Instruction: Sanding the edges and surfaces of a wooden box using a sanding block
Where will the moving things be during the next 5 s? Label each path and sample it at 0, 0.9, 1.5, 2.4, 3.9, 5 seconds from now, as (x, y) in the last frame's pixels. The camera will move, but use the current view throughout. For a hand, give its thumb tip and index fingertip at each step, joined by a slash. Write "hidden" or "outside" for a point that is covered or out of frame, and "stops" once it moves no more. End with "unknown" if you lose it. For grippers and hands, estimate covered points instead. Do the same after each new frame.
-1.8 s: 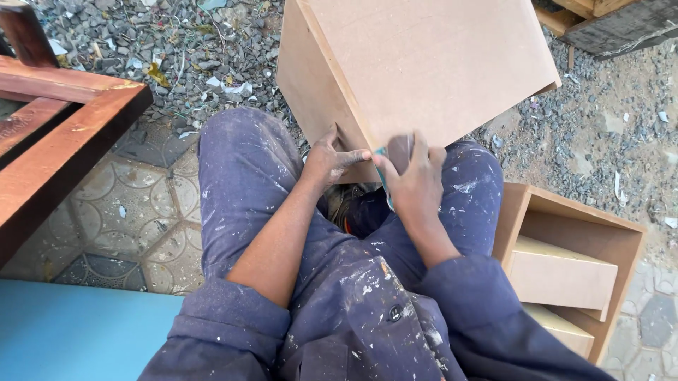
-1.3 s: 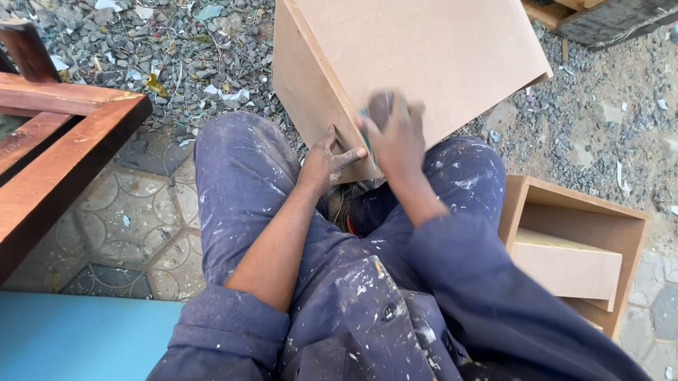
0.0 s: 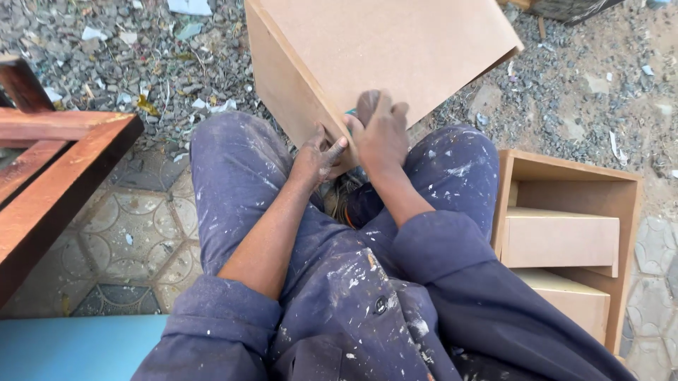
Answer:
folded sandpaper with teal backing: (367, 108) (390, 121) (384, 128) (374, 112) (349, 142) (341, 88)
left hand: (349, 139)/(318, 125) (360, 137)/(331, 126) (356, 133)/(322, 122) (338, 131)/(331, 132) (287, 111)/(314, 131) (331, 146)/(322, 141)
right hand: (344, 119)/(384, 91) (371, 130)/(409, 113) (364, 137)/(401, 116) (359, 120)/(387, 100) (332, 157)/(357, 116) (323, 104)/(356, 73)

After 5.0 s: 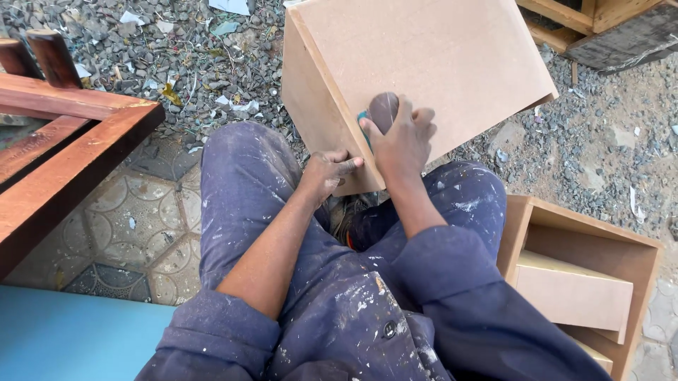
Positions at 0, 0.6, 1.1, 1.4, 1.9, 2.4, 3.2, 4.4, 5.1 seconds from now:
folded sandpaper with teal backing: (381, 112) (397, 128) (391, 126) (407, 180) (384, 131) (357, 106) (402, 145) (401, 175) (408, 160)
left hand: (359, 164)/(350, 157) (368, 164)/(348, 170) (366, 161)/(352, 165) (375, 178)/(348, 175) (360, 151)/(354, 150) (329, 136)/(357, 153) (376, 180)/(358, 163) (375, 181)/(350, 156) (376, 181)/(349, 156)
right hand: (361, 125)/(399, 100) (375, 134)/(418, 113) (368, 134)/(410, 109) (385, 183)/(428, 161) (361, 141)/(398, 113) (340, 119)/(371, 85) (377, 147)/(419, 129) (378, 178)/(417, 155) (389, 160)/(427, 145)

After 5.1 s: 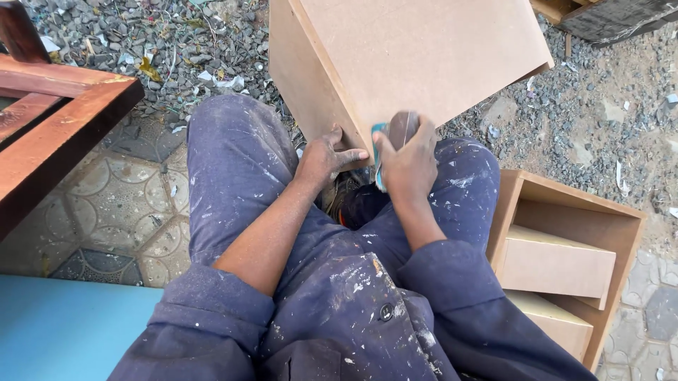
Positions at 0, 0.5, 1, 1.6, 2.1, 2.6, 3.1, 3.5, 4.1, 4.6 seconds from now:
folded sandpaper with teal backing: (398, 133) (387, 125) (363, 72) (341, 85) (367, 146) (374, 98) (368, 78) (385, 126) (380, 162) (374, 158)
left hand: (366, 156)/(338, 132) (358, 146)/(339, 128) (314, 101)/(336, 123) (306, 102)/(339, 124) (303, 103)/(343, 124) (337, 113)/(338, 134) (354, 131)/(348, 132) (361, 148)/(350, 143) (376, 165)/(362, 136) (351, 151)/(360, 143)
right hand: (379, 133)/(417, 118) (364, 134)/(403, 110) (341, 91)/(377, 60) (341, 126)/(383, 98) (338, 133)/(381, 105) (363, 89)/(398, 68) (352, 74)/(385, 57) (367, 126)/(405, 105) (388, 144)/(397, 126) (399, 151)/(411, 138)

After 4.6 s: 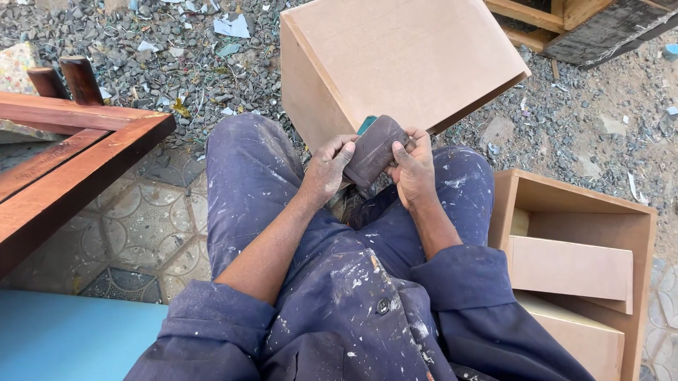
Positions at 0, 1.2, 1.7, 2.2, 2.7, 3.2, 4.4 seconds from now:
folded sandpaper with teal backing: (374, 150) (420, 125) (417, 118) (413, 130) (375, 145) (376, 134) (381, 145)
folded sandpaper with teal backing: hidden (352, 141) (346, 125) (346, 126) (346, 143) (351, 131) hidden
left hand: (352, 144)/(361, 138) (319, 120)/(332, 122) (328, 124)/(324, 120) (326, 126)/(324, 119) (326, 125)/(334, 121) (342, 131)/(339, 111) (353, 134)/(362, 147)
right hand: (396, 143)/(406, 132) (450, 126)/(450, 123) (431, 133)/(448, 120) (422, 143)/(429, 130) (383, 158)/(391, 152) (387, 142)/(373, 148) (369, 150)/(378, 143)

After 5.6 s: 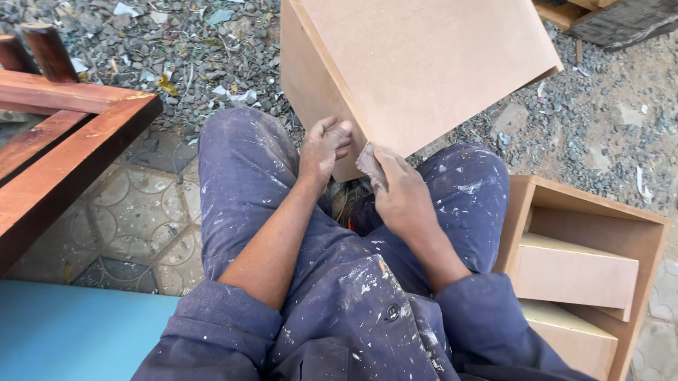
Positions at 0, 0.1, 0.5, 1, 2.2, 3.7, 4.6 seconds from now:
folded sandpaper with teal backing: (371, 164) (381, 161) (396, 146) (389, 112) (384, 113) (371, 97) (386, 163)
left hand: (348, 124)/(334, 118) (366, 137)/(336, 115) (359, 129)/(331, 116) (369, 132)/(336, 112) (361, 122)/(333, 115) (348, 104)/(323, 100) (320, 90)/(328, 107)
right hand: (372, 188)/(374, 151) (379, 177)/(384, 155) (387, 141)/(408, 118) (365, 112)/(401, 82) (361, 116)/(386, 90) (354, 100)/(377, 77) (365, 158)/(389, 131)

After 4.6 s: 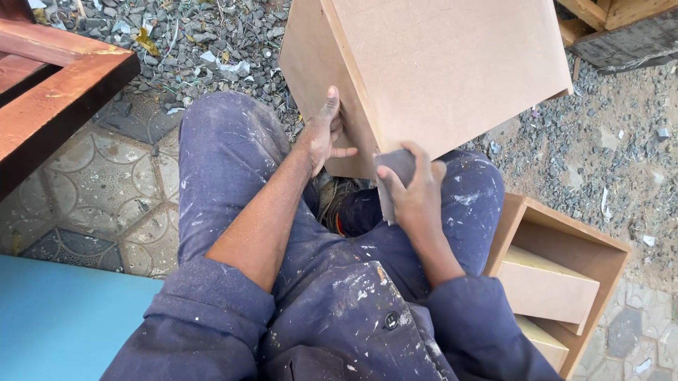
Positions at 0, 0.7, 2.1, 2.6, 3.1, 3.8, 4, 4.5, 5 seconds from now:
wooden box: (424, 72) (424, 72) (424, 72) (453, 58) (449, 68) (404, 61) (416, 62) (422, 70) (444, 82)
folded sandpaper with teal backing: (394, 178) (413, 164) (397, 162) (404, 165) (406, 167) (423, 147) (457, 133) (466, 132) (486, 143)
left hand: (334, 88)/(336, 104) (370, 131)/(332, 101) (368, 138)/(348, 107) (339, 0)/outside (329, 14)/outside (296, 38)/(254, 29) (324, 69)/(282, 60) (330, 75)/(309, 66) (335, 99)/(331, 106)
right hand: (373, 170)/(402, 143) (395, 154)/(423, 133) (373, 155)/(441, 136) (411, 148)/(401, 148) (406, 161)/(410, 152) (420, 133)/(431, 133) (456, 120)/(470, 119) (464, 117)/(479, 116) (483, 132)/(497, 127)

